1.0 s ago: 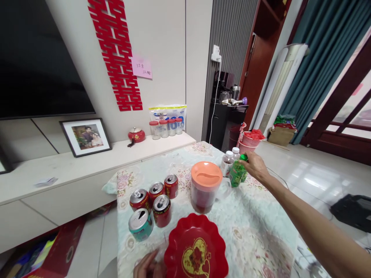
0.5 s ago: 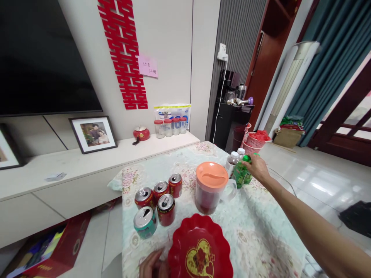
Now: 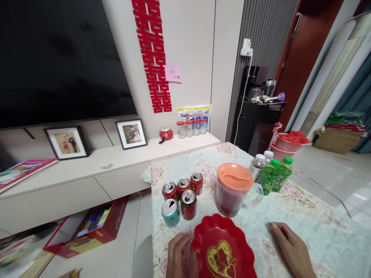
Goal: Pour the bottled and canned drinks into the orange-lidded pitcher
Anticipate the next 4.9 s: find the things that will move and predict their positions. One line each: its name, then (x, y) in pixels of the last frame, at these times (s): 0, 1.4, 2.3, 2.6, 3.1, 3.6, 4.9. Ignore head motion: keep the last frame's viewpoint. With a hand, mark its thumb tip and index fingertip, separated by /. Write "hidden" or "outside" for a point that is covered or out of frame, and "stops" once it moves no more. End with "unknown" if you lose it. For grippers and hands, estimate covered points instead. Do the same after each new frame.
red drink can: (197, 184) (207, 217) (213, 239) (215, 237) (217, 237) (220, 237) (223, 236)
clear pitcher with orange lid: (232, 191) (232, 191) (231, 191) (244, 196) (284, 228) (269, 254) (255, 255)
left hand: (187, 241)/(188, 230) (211, 221)/(208, 199) (218, 253)/(204, 218) (222, 249)/(212, 222) (224, 249)/(212, 223) (228, 252)/(213, 223) (230, 246)/(214, 223)
right hand: (270, 221)/(270, 229) (269, 224)/(268, 231) (251, 185)/(249, 186) (268, 189)/(265, 194) (325, 222)/(336, 238) (293, 247)/(319, 269) (264, 238)/(298, 257)

